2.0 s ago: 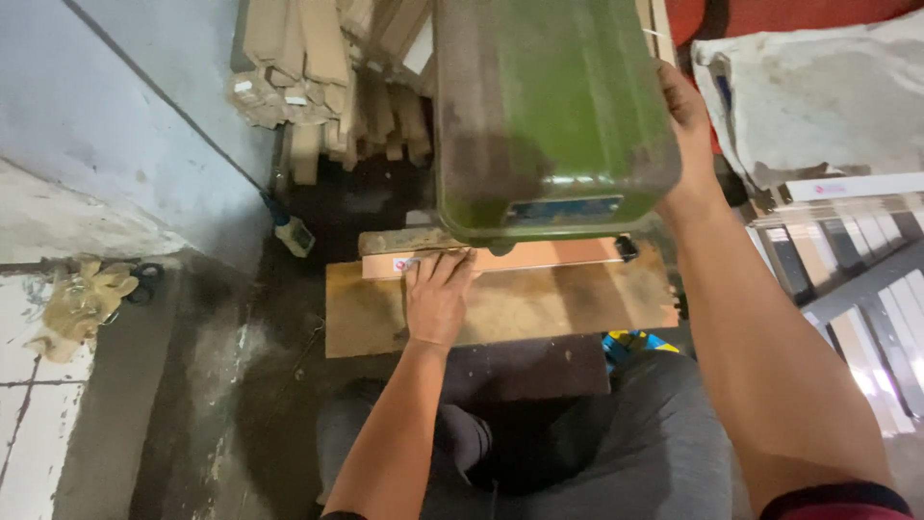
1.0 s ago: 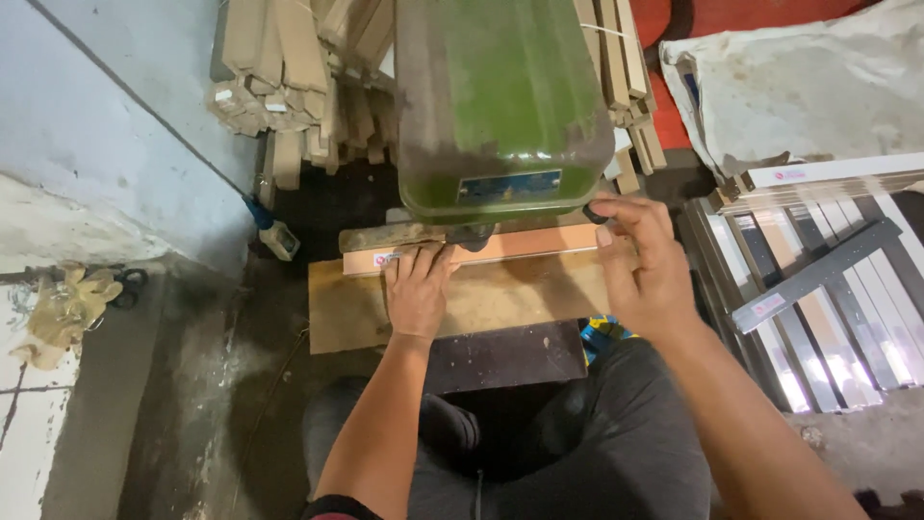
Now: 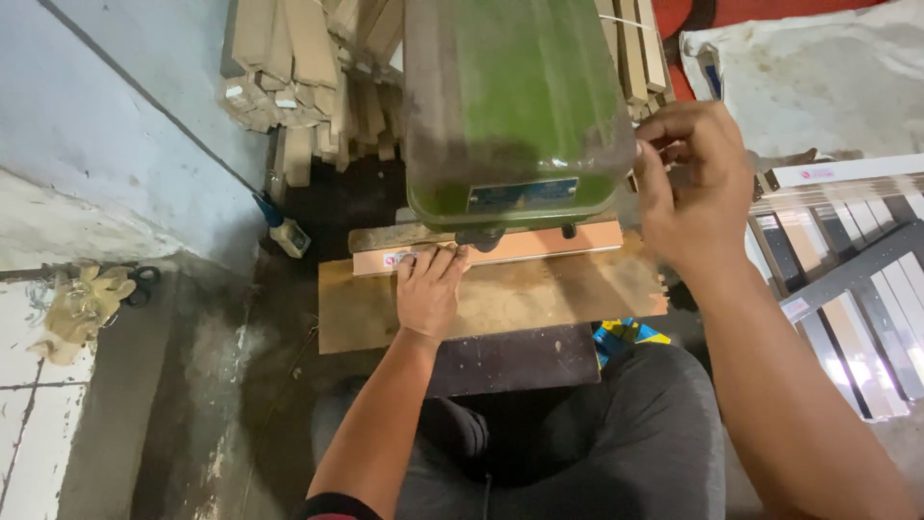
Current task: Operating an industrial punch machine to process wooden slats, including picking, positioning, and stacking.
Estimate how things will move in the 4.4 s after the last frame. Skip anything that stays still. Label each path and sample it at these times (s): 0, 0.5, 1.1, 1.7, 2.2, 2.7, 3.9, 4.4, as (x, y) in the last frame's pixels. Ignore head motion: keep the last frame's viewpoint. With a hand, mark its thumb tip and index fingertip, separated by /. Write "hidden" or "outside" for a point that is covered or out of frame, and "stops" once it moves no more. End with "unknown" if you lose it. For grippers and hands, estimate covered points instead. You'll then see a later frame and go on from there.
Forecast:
peach wooden slat with sticker: (488, 251) (488, 251) (487, 251) (505, 251) (546, 245) (547, 245) (535, 248) (538, 248)
machine feed lever with black knobs: (635, 152) (623, 158) (589, 234) (589, 234) (589, 234) (589, 234) (631, 171) (624, 192)
left hand: (461, 267)/(464, 250) (446, 267)/(465, 247) (444, 268)/(436, 251) (373, 274)/(376, 272) (419, 263)/(416, 259) (418, 262)/(411, 257) (472, 282)/(470, 255) (474, 283)/(473, 256)
right hand: (644, 136)/(646, 134) (604, 119)/(598, 73) (648, 235)/(641, 234) (636, 241)/(636, 245) (678, 240)/(680, 243) (666, 241)/(681, 237) (571, 76)/(564, 77) (627, 212)/(623, 184)

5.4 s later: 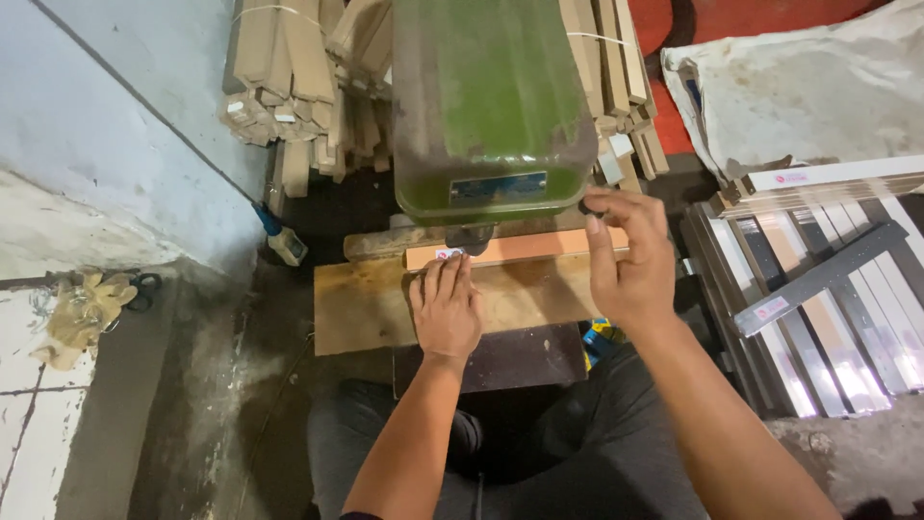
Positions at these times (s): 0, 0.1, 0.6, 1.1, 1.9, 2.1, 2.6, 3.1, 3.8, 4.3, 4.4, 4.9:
peach wooden slat with sticker: (527, 247) (528, 246) (528, 248) (533, 247) (556, 246) (588, 245) (587, 239) stops
machine feed lever with black knobs: (589, 205) (594, 199) (603, 142) (585, 212) (569, 239) (569, 239) (569, 239) (569, 239) (585, 202) (602, 159) (599, 180) (588, 209)
left hand: (470, 287)/(467, 259) (471, 287)/(468, 257) (469, 289)/(467, 257) (469, 290)/(468, 257) (427, 269)/(434, 263) (456, 266)/(463, 258) stops
right hand: (595, 218)/(588, 203) (597, 208)/(591, 194) (606, 112)/(595, 110) (585, 211)/(576, 214) (682, 237)/(674, 245) (711, 241)/(702, 248) (702, 238)/(696, 239) (607, 242)/(584, 235) (565, 105)/(543, 104) (601, 156)/(595, 130) (604, 196)/(593, 176) (594, 227)/(588, 206)

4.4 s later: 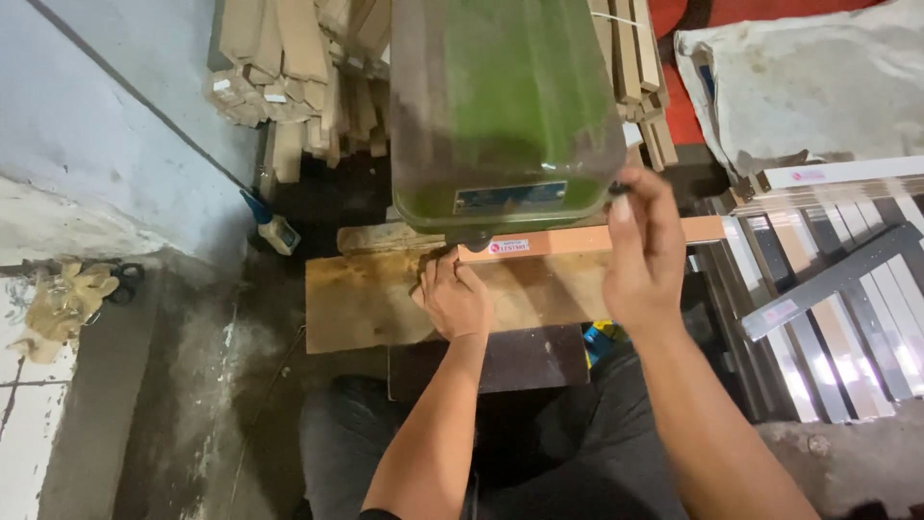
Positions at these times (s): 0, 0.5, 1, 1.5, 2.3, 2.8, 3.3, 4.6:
peach wooden slat with sticker: (589, 238) (587, 241) (589, 241) (594, 242) (594, 240) (570, 257) (418, 267) (418, 255)
machine feed lever with black knobs: (618, 188) (604, 219) (612, 202) (622, 120) (574, 238) stops
left hand: (455, 267)/(458, 254) (459, 268)/(458, 254) (461, 252)/(460, 261) (461, 263)/(460, 266) (462, 258)/(460, 262) (434, 272)/(434, 270) (273, 296)/(275, 294) (464, 282)/(463, 254)
right hand: (622, 206)/(610, 183) (609, 239)/(602, 215) (616, 214)/(609, 196) (620, 89)/(616, 97) (726, 224)/(727, 213) (712, 259)/(709, 258) (550, 258)/(552, 251) (584, 254)/(576, 281)

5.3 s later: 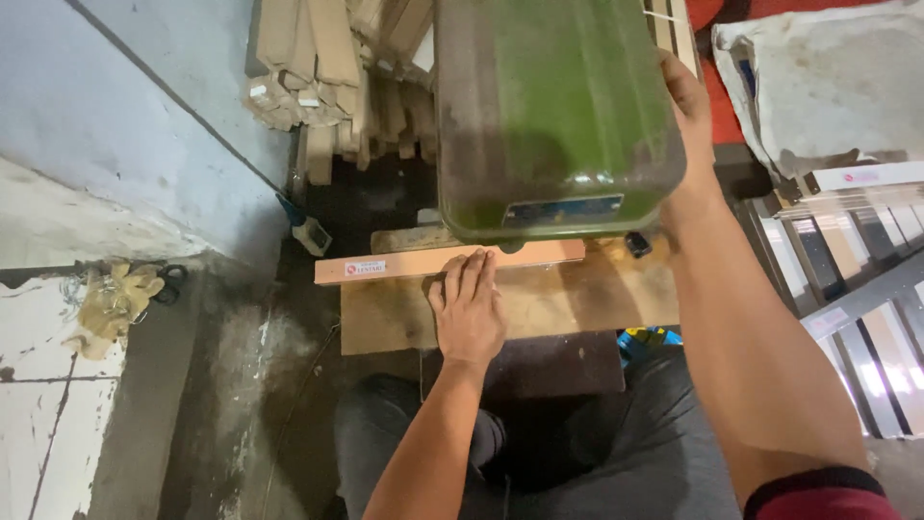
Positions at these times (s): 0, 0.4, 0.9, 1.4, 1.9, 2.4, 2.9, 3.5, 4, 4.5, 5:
peach wooden slat with sticker: (449, 260) (450, 265) (450, 263) (450, 262) (451, 258) (449, 260) (451, 262) (421, 269) (395, 266) stops
machine feed lever with black knobs: (664, 181) (665, 201) (648, 225) (652, 215) (679, 137) (634, 224) (618, 241) (618, 241) (618, 241) (618, 241) (605, 242)
left hand: (493, 291)/(491, 254) (493, 286)/(493, 253) (496, 289)/(495, 253) (496, 290)/(497, 255) (498, 292)/(497, 259) (495, 288)/(496, 256) (463, 277)/(456, 252) (301, 284)/(286, 281) (284, 287)/(259, 285) (447, 268)/(442, 255) (491, 284)/(485, 253)
right hand: (628, 79)/(618, 64) (665, 225)/(668, 189) (653, 257)/(645, 224) (661, 232)/(655, 212) (676, 118)/(668, 108) (629, 175)/(620, 158) (606, 263)/(607, 264) (546, 264)/(549, 260) (530, 259)/(531, 254) (548, 267)/(550, 261) (619, 250)/(604, 277)

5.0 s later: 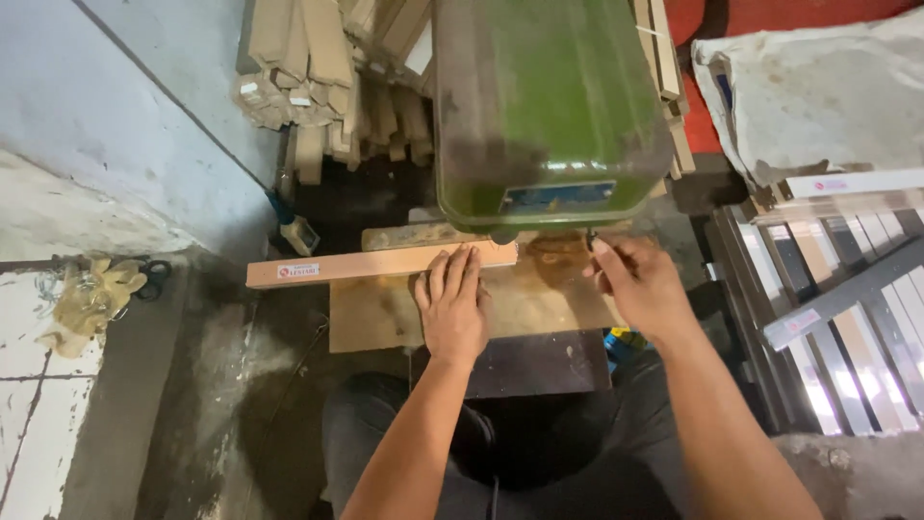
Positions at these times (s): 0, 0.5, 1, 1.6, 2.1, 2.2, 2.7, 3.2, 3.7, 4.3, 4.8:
peach wooden slat with sticker: (383, 263) (382, 263) (383, 265) (384, 264) (383, 263) (385, 263) (387, 262) (384, 261) (383, 266) (438, 285) (583, 260)
machine feed lever with black knobs: (593, 241) (620, 210) (656, 167) (632, 218) (635, 213) (643, 203) (661, 138) (621, 220) (609, 243) stops
left hand: (481, 282)/(477, 252) (477, 286)/(475, 250) (477, 286)/(477, 249) (483, 287)/(485, 251) (483, 287)/(486, 251) (483, 287)/(486, 252) (483, 289)/(486, 251) (483, 291)/(485, 252) (413, 272)/(407, 252) (329, 303)/(310, 311) (476, 275)/(462, 254)
right hand: (607, 248)/(592, 275) (569, 101)/(557, 117) (663, 175)/(652, 125) (634, 247)/(632, 219) (640, 231)/(634, 213) (647, 217)/(643, 198) (638, 102)/(639, 87) (600, 189)/(592, 191) (542, 268)/(538, 268) (570, 281)/(571, 280) (712, 251)/(714, 254)

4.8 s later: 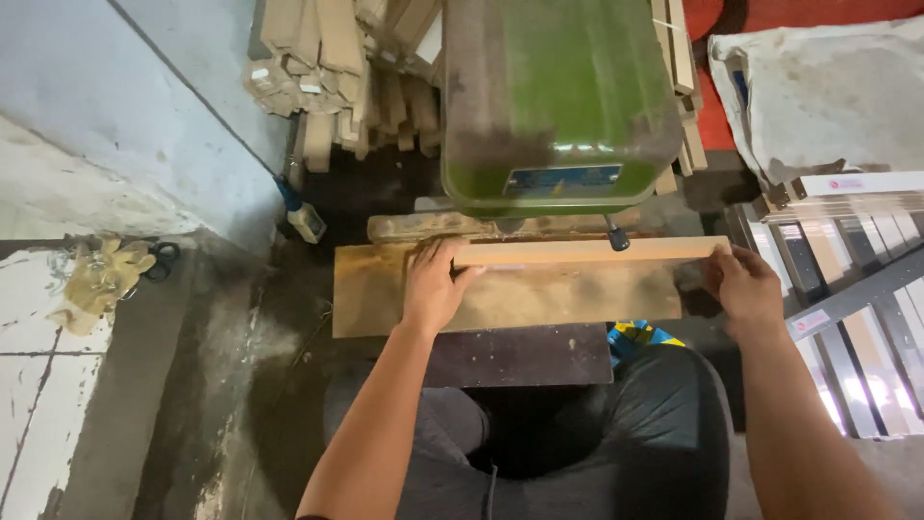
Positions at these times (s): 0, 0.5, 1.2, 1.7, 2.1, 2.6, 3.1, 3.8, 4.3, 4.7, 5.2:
peach wooden slat with sticker: (589, 253) (593, 242) (586, 242) (588, 247) (589, 242) (588, 235) (585, 239) (590, 238) (550, 257) (424, 259) (415, 255)
left hand: (481, 266)/(467, 244) (477, 259)/(470, 235) (473, 259)/(470, 231) (474, 263)/(470, 235) (470, 255)/(457, 229) (474, 252)/(458, 242) (468, 254)/(460, 241) (467, 253)/(460, 238) (427, 264)/(422, 254) (294, 268)/(280, 262) (289, 264)/(274, 256)
right hand: (721, 247)/(723, 251) (718, 240)/(720, 236) (593, 238)/(600, 230) (615, 241)/(593, 254) (595, 264)/(586, 237) (602, 255)/(596, 249) (599, 226)/(602, 245) (689, 229)/(667, 225) (689, 270)/(679, 263) (545, 270)/(550, 245) (530, 265)/(545, 235)

